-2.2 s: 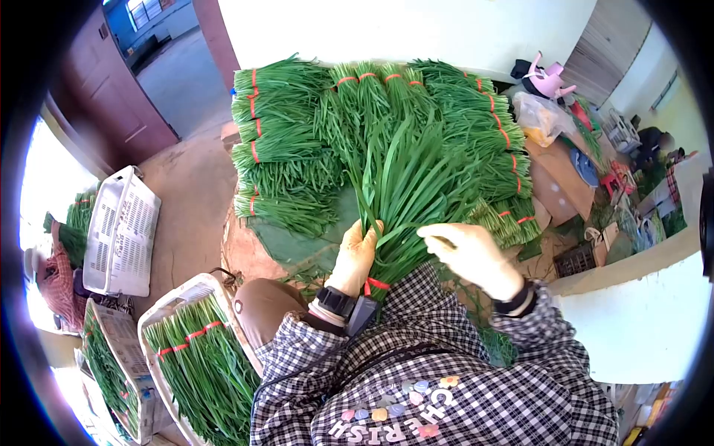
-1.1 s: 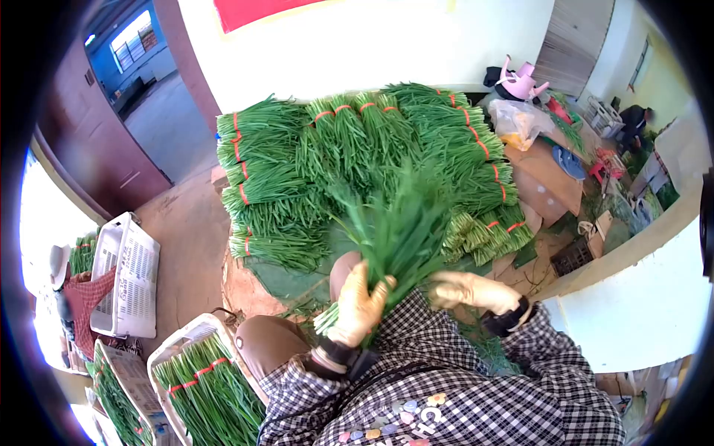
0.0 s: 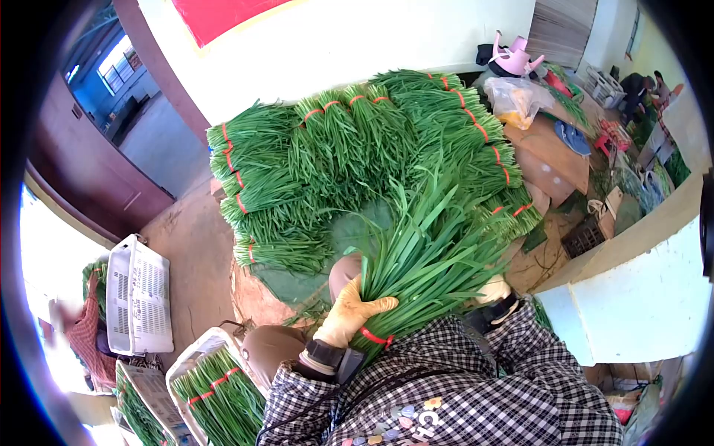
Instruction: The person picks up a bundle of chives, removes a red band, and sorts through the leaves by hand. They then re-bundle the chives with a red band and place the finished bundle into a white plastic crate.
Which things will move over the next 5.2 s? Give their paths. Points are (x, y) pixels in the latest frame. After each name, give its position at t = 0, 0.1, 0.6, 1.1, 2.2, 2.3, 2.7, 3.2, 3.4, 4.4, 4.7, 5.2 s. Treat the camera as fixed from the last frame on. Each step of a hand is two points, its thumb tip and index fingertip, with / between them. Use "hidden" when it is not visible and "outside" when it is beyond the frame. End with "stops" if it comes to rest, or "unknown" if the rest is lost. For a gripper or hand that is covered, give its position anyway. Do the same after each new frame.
chive bundle with red band: (413, 273) (415, 272) (419, 274) (425, 277) (423, 286) (421, 287) (414, 294) (407, 298) (405, 301) (371, 251) (315, 252) (285, 310)
left hand: (396, 297)/(387, 274) (395, 296)/(385, 276) (405, 297)/(390, 279) (406, 301)/(389, 279) (392, 295)/(382, 272) (389, 295)/(380, 273) (381, 290)/(378, 285) (388, 328)/(351, 282) (392, 344)/(354, 296) (337, 318)/(311, 276) (286, 331)/(256, 288) (282, 383)/(239, 359)
right hand: (472, 271)/(456, 253) (489, 232)/(481, 219) (429, 251)/(431, 229) (470, 229)/(473, 229) (450, 198)/(427, 187) (437, 201)/(419, 193) (414, 219)/(402, 211) (393, 261)/(383, 265) (400, 252)/(392, 261) (553, 234)/(542, 235) (513, 257)/(507, 261) (443, 217)/(435, 217)

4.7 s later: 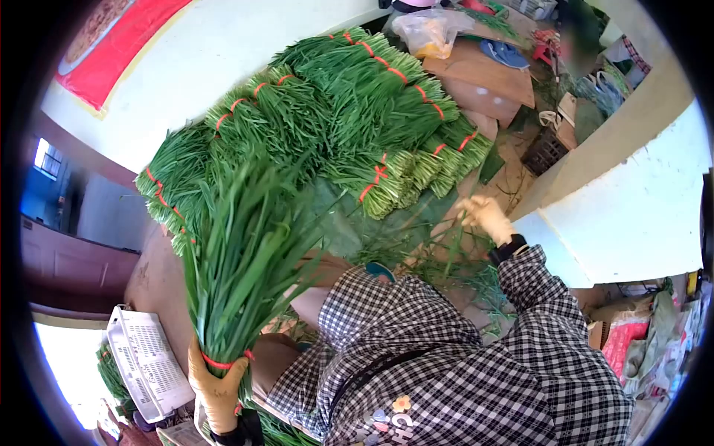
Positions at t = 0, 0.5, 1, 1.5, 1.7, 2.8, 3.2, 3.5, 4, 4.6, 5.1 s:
chive bundle with red band: (240, 273) (237, 338) (232, 366) (246, 361) (246, 353) (237, 371) (240, 368) (240, 373) (259, 405) outside outside
left hand: (243, 360)/(202, 330) (269, 404)/(224, 395) (281, 418)/(235, 424) (252, 408)/(215, 390) (243, 386)/(234, 369) (238, 384)/(230, 372) (242, 384)/(230, 370) (246, 390)/(227, 375) (287, 437)/(253, 413) outside outside
right hand: (464, 199)/(459, 206) (361, 186)/(354, 188) (283, 353)/(281, 331) (271, 330)/(273, 327) (266, 338)/(266, 337) (234, 347)/(227, 340) (244, 351)/(241, 347) (225, 320)/(223, 313) (255, 346)/(254, 329) (243, 376)/(237, 366) (270, 441)/(265, 440)

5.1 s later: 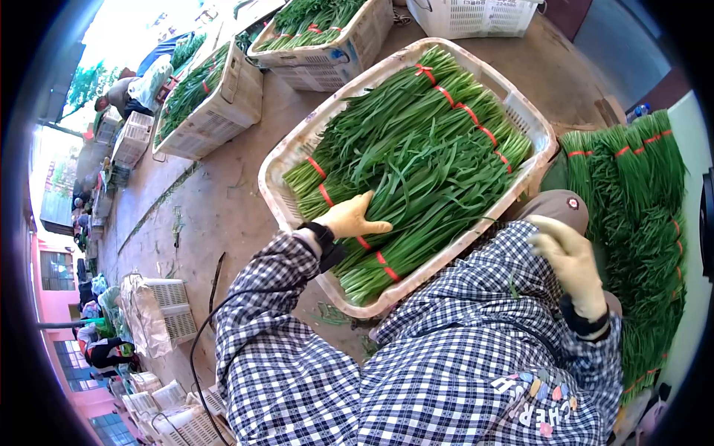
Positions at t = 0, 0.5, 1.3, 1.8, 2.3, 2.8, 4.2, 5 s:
chive bundle with red band: (665, 287) (665, 287) (665, 287) (665, 287) (665, 287) (665, 287) (664, 290) (596, 305)
chive bundle with red band: (664, 262) (664, 262) (664, 262) (664, 262) (664, 262) (664, 262) (660, 267) (610, 278)
left hand: (386, 224)/(368, 191) (403, 224)/(384, 214) (402, 224)/(387, 212) (404, 224)/(390, 211) (390, 220)/(377, 198) (520, 157)/(528, 125) (609, 253)/(614, 245) (597, 253)/(602, 244)
right hand: (540, 237)/(533, 219) (393, 270)/(394, 264) (414, 240)/(418, 240) (392, 272)/(391, 267) (551, 185)/(547, 183) (599, 243)/(601, 234) (653, 289)/(651, 295) (616, 295)/(618, 311)

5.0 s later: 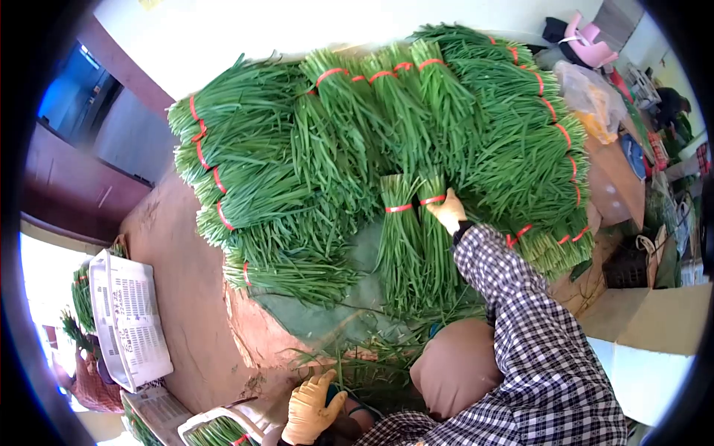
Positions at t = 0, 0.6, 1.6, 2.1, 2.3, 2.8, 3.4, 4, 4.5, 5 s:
chive bundle with red band: (438, 240) (450, 249) (316, 441) (311, 431) (303, 428) (272, 423) (288, 423) (293, 411) (292, 432) (299, 429)
left hand: (344, 393)/(333, 370) (346, 392)/(333, 368) (302, 443)/(328, 437) (301, 431)/(321, 424) (288, 429)/(310, 416) (300, 443)/(300, 411) (346, 445)/(331, 408) outside/(328, 414) outside/(330, 423) outside/(321, 430)
right hand: (427, 203)/(451, 186) (438, 233)/(455, 202) outside outside outside outside outside/(310, 413) (339, 442)/(343, 435) outside/(359, 432) outside/(319, 412)

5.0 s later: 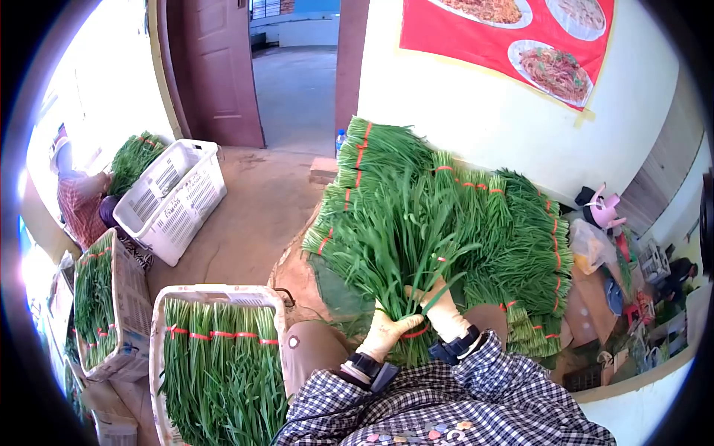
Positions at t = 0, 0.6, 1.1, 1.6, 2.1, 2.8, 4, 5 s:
chive bundle with red band: (404, 265) (490, 286) (487, 317) (487, 318) (496, 322) stops
left hand: (418, 314)/(402, 285) (470, 309)/(466, 294) (477, 331)/(474, 320) (474, 335)/(469, 320) (479, 335)/(481, 295) (485, 345)/(495, 338) (471, 348)/(494, 316) (500, 324)/(499, 303)
right hand: (405, 285)/(414, 267) (494, 313)/(491, 300) (498, 356)/(488, 348) (553, 312)/(555, 301) (556, 324)/(556, 314) (560, 330)/(560, 316) (494, 375)/(494, 367) (510, 337)/(507, 320)

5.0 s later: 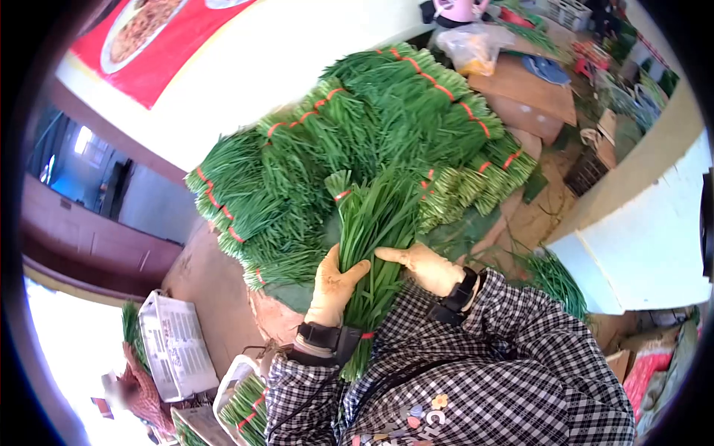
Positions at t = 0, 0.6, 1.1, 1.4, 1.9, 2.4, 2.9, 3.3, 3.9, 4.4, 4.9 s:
chive bundle with red band: (371, 256) (352, 265) (406, 272) (419, 282) (409, 275) (382, 267) (384, 269) (383, 278) (371, 287) (368, 286) (370, 278)
left hand: (366, 260)/(355, 235) (327, 267)/(326, 248) (418, 324)/(414, 277) (379, 309)/(359, 265) (380, 322)/(365, 285) (354, 310)/(339, 286) (362, 312)/(347, 296) (368, 315)/(345, 298) (360, 323)/(326, 290) (348, 325)/(325, 291) (350, 315)/(320, 281)
right hand: (395, 260)/(376, 246) (399, 268)/(401, 257) (424, 265)/(410, 259) (434, 267)/(417, 264) (438, 259)/(419, 253) (449, 222)/(421, 212) (489, 157)/(473, 140) (387, 237)/(391, 226) (385, 273)/(377, 267) (365, 315)/(361, 293) (506, 165)/(491, 168)

